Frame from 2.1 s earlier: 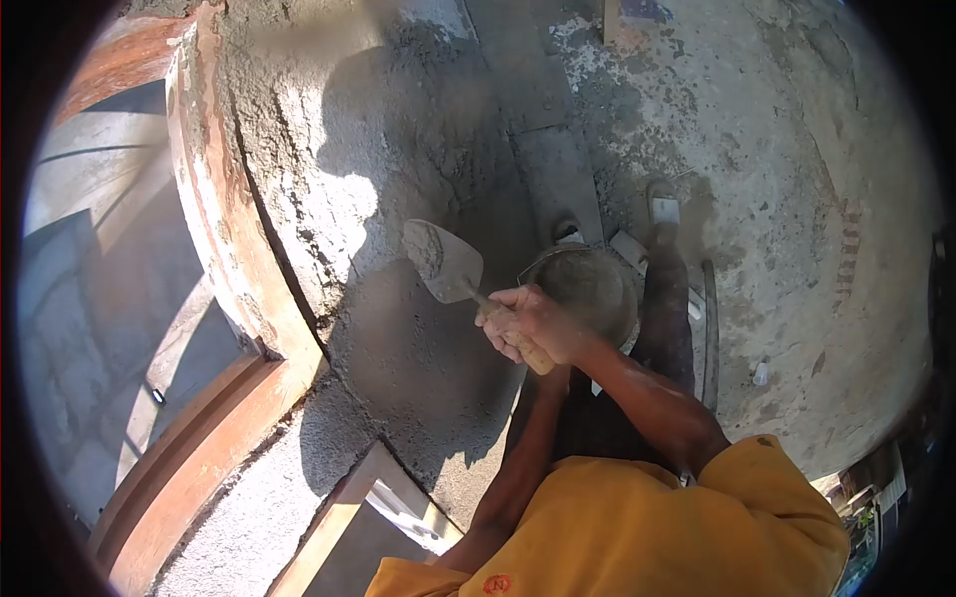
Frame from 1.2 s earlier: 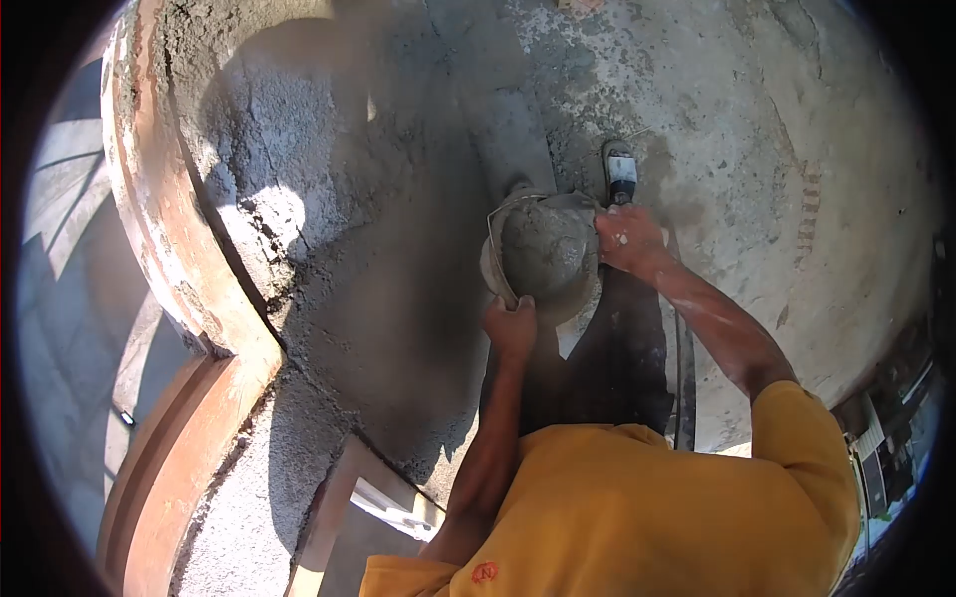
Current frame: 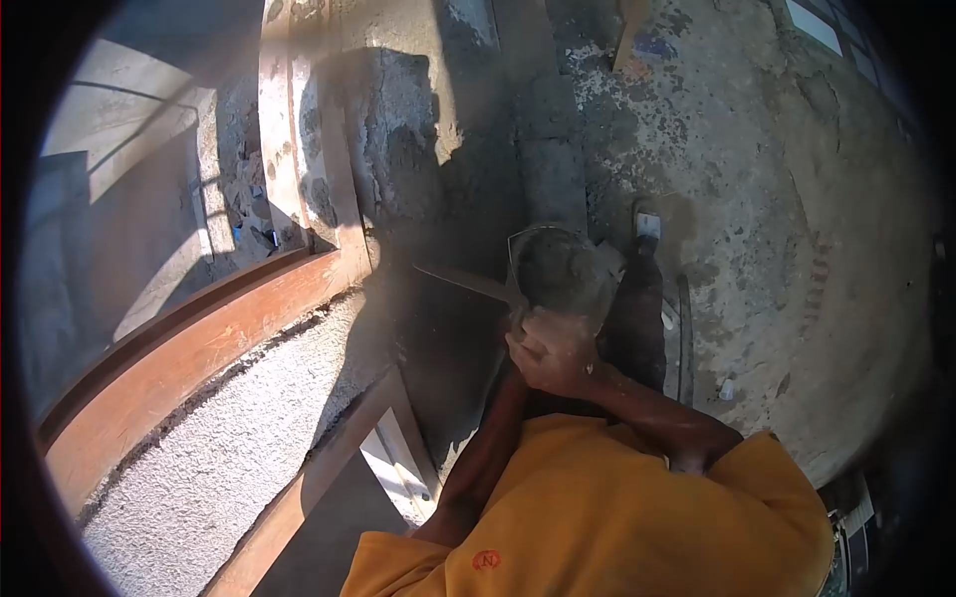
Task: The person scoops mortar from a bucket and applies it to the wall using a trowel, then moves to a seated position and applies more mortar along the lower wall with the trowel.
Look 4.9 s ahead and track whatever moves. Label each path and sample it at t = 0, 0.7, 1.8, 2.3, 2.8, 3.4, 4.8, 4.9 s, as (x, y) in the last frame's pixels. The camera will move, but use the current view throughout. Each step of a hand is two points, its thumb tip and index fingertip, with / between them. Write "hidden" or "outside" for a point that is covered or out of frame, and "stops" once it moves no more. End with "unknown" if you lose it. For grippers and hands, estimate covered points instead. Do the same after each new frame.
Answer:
gray mortar bucket with wire handle: (562, 279) (577, 253) (549, 252) (580, 257) (641, 229) (626, 242) (615, 245) (612, 238)
steel trowel with wooden handle: (496, 293) (624, 222) (629, 113) (628, 247) (683, 255) (663, 245) (623, 246) (628, 259)
left hand: (536, 325)/(524, 329) (549, 291)/(544, 294) (537, 293)/(533, 289) (559, 293)/(550, 287) (604, 247)/(579, 236) (595, 269)/(590, 268) (587, 281)/(572, 291) (578, 282)/(564, 293)
right hand: (515, 339)/(528, 334) (645, 262)/(646, 253) (598, 125)/(606, 143) (632, 282)/(637, 278) (677, 275)/(678, 270) (670, 277)/(668, 282) (624, 280)/(628, 282) (633, 284)/(637, 289)

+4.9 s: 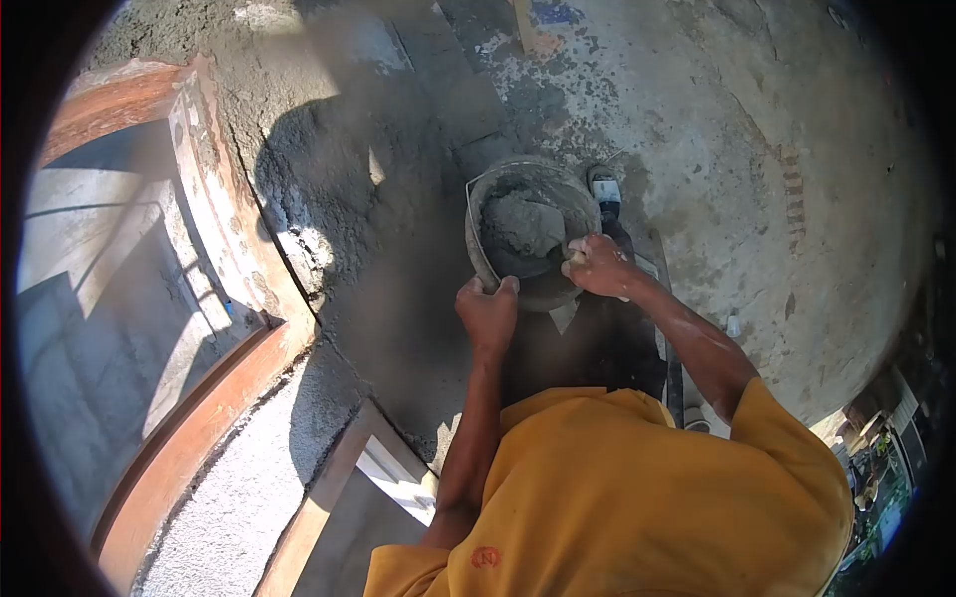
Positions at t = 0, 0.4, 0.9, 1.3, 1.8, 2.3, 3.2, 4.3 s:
gray mortar bucket with wire handle: (532, 230) (517, 237) (492, 273) (499, 277) (514, 277) (512, 274) (510, 228) (513, 274)
steel trowel with wooden handle: (556, 243) (528, 125) (355, 101) (338, 141) (486, 71) (541, 224) (529, 257) (417, 318)
left hand: (510, 281)/(501, 294) (498, 280)/(495, 283) (488, 313)/(482, 313) (495, 311)/(486, 311) (505, 318)/(497, 322) (501, 309)/(495, 316) (487, 278)/(484, 270) (504, 315)/(500, 313)
right hand: (565, 266)/(575, 269) (536, 157)/(537, 163) (343, 152)/(358, 154) (337, 165)/(343, 170) (470, 96)/(473, 97) (573, 240)/(578, 234) (536, 278)/(551, 283) (441, 376)/(453, 364)

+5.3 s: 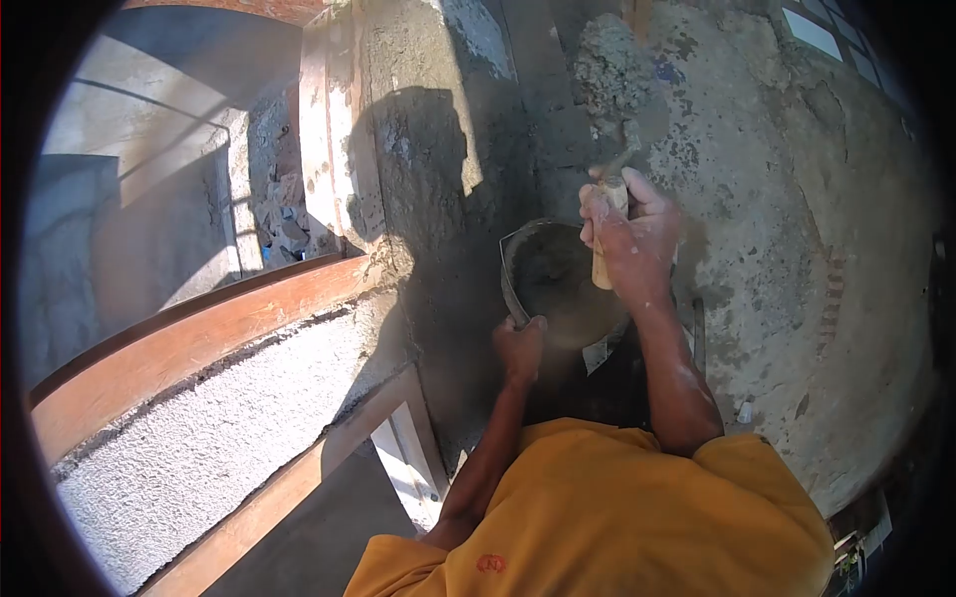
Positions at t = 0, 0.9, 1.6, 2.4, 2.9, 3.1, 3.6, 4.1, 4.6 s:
gray mortar bucket with wire handle: (562, 284) (582, 279) (574, 291) (612, 262) (577, 257) (559, 269) (572, 267) (620, 258) (591, 248)
steel trowel with wooden handle: (617, 137) (607, 298) (461, 217) (624, 277) (612, 154) (617, 76) (612, 269) (630, 267) (603, 252)
left hand: (536, 323)/(533, 320) (554, 315)/(541, 317) (526, 312)/(520, 314) (584, 292)/(578, 284) (551, 291)/(549, 287) (538, 307)/(532, 304) (552, 297)/(545, 297) (589, 289)/(587, 281) (562, 290)/(560, 286)
right hand: (587, 193)/(588, 188) (615, 314)/(623, 322) (461, 265)/(474, 256) (629, 293)/(637, 298) (607, 188)/(606, 196) (562, 99)/(571, 109) (623, 304)/(633, 302) (642, 294)/(642, 291) (609, 277)/(611, 291)

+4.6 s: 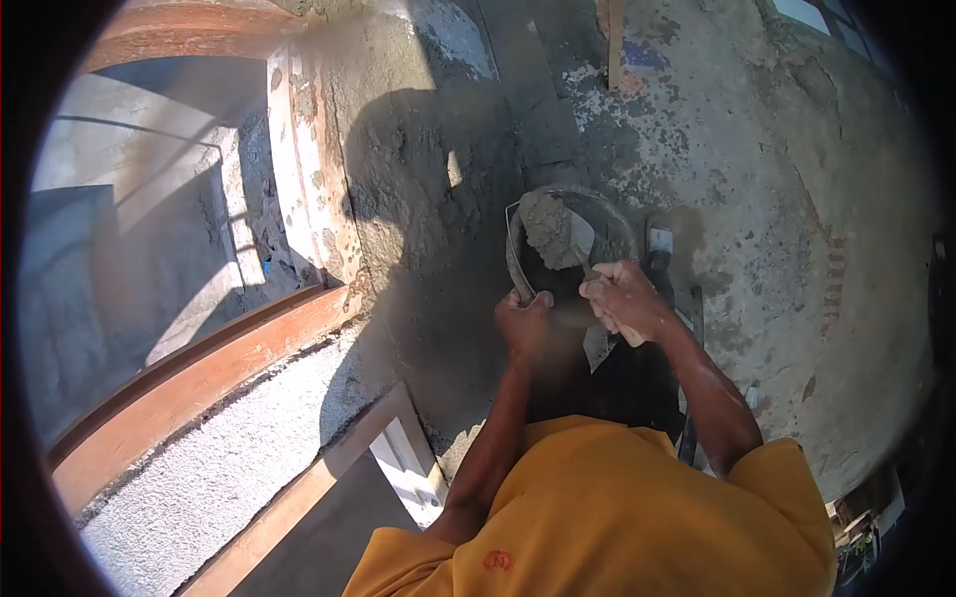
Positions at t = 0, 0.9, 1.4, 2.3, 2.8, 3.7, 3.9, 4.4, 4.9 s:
gray mortar bucket with wire handle: (572, 254) (547, 293) (538, 295) (564, 301) (551, 317) (548, 310) (546, 312) (556, 297) (565, 302)
steel trowel with wooden handle: (580, 261) (407, 92) (386, 134) (447, 198) (431, 112) (445, 95) (414, 88) (436, 260) (622, 179)
left hand: (545, 298)/(543, 293) (535, 330)/(529, 334) (527, 327)/(521, 327) (540, 333)/(530, 334) (532, 349)/(527, 349) (536, 339)/(530, 341) (534, 343)/(529, 343) (536, 337)/(531, 337) (546, 335)/(541, 338)
right hand: (586, 287)/(590, 299) (398, 132)/(415, 136) (385, 164)/(396, 166) (442, 241)/(455, 247) (423, 151)/(427, 150) (441, 122)/(452, 128) (406, 127)/(417, 127) (440, 300)/(436, 299) (588, 196)/(595, 193)

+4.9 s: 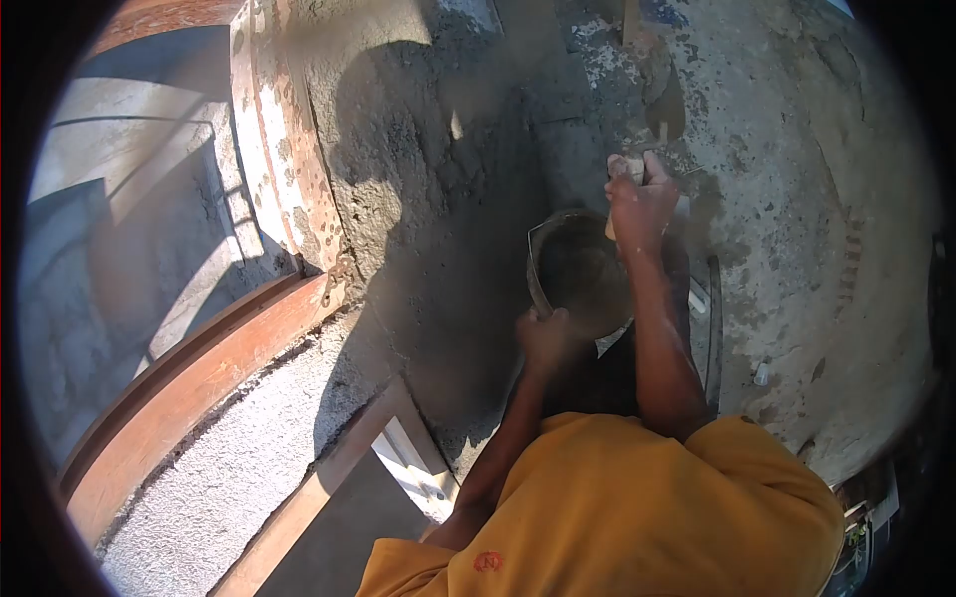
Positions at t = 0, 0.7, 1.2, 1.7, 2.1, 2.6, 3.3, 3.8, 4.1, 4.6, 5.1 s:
gray mortar bucket with wire handle: (581, 275) (612, 240) (722, 157) (786, 118) (664, 90) (519, 166) (640, 69) (741, 28) (648, 41) (534, 137) (561, 148)
steel trowel with wooden handle: (654, 140) (625, 238) (719, 167) (772, 163) (711, 87) outside (652, 35) (741, 73) (693, 60) outside outside
left hand: (560, 312)/(555, 315) (586, 276)/(569, 267) (695, 182)/(655, 141) (745, 144)/(742, 129) (629, 141)/(627, 135) (510, 217)/(504, 212) (611, 106)/(597, 104) (706, 55)/(682, 35) (629, 93)/(618, 83) (526, 195)/(518, 188) (558, 199)/(548, 196)
right hand: (615, 159)/(621, 155) (630, 272)/(626, 265) (735, 199)/(733, 187) (780, 187)/(780, 208) (728, 121)/(720, 133) outside (688, 84)/(682, 80) (766, 92)/(771, 107) (708, 81)/(725, 100) outside outside/(478, 2)

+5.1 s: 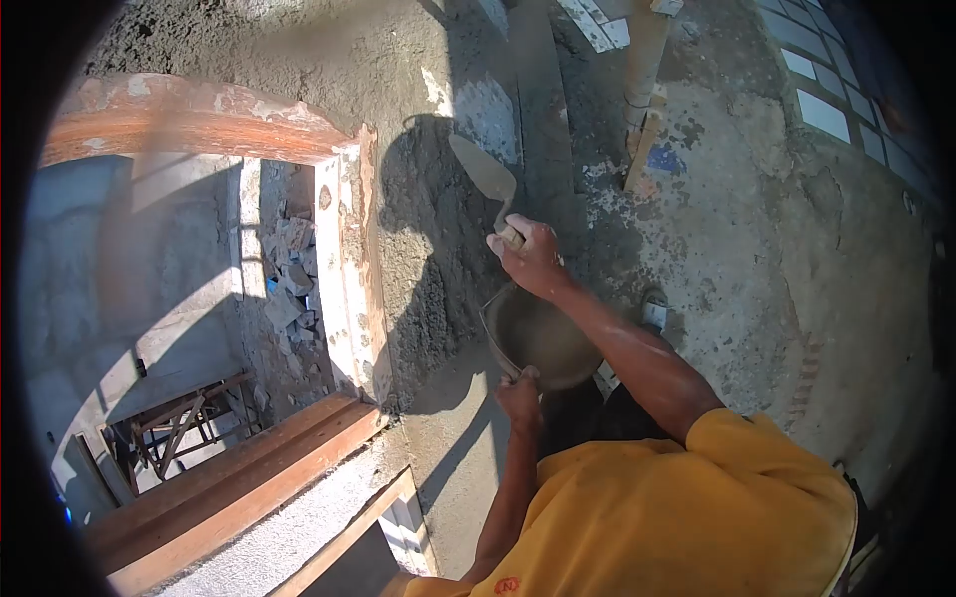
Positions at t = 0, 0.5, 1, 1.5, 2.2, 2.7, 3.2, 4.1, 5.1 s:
gray mortar bucket with wire handle: (544, 331) (567, 364) (555, 350) (543, 343) (599, 270) (668, 261) (715, 320) (738, 345) (591, 278)
steel trowel with wooden handle: (499, 194) (430, 152) (572, 188) (499, 247) (622, 243) (721, 258) (736, 288) (723, 387) (632, 323)
left hand: (534, 370)/(528, 363) (559, 402)/(552, 394) (539, 387)/(533, 380) (526, 373)/(521, 366) (568, 298)/(556, 276) (622, 285)/(614, 264) (666, 316)/(672, 284) (688, 353)/(692, 329) (553, 291)/(553, 288)
right hand: (493, 240)/(510, 241) (425, 185)/(428, 188) (553, 214)/(550, 210) (510, 292)/(516, 273) (631, 289)/(628, 283) (706, 314)/(711, 306) (696, 334)/(701, 320) (708, 409)/(699, 420) (622, 357)/(624, 356)

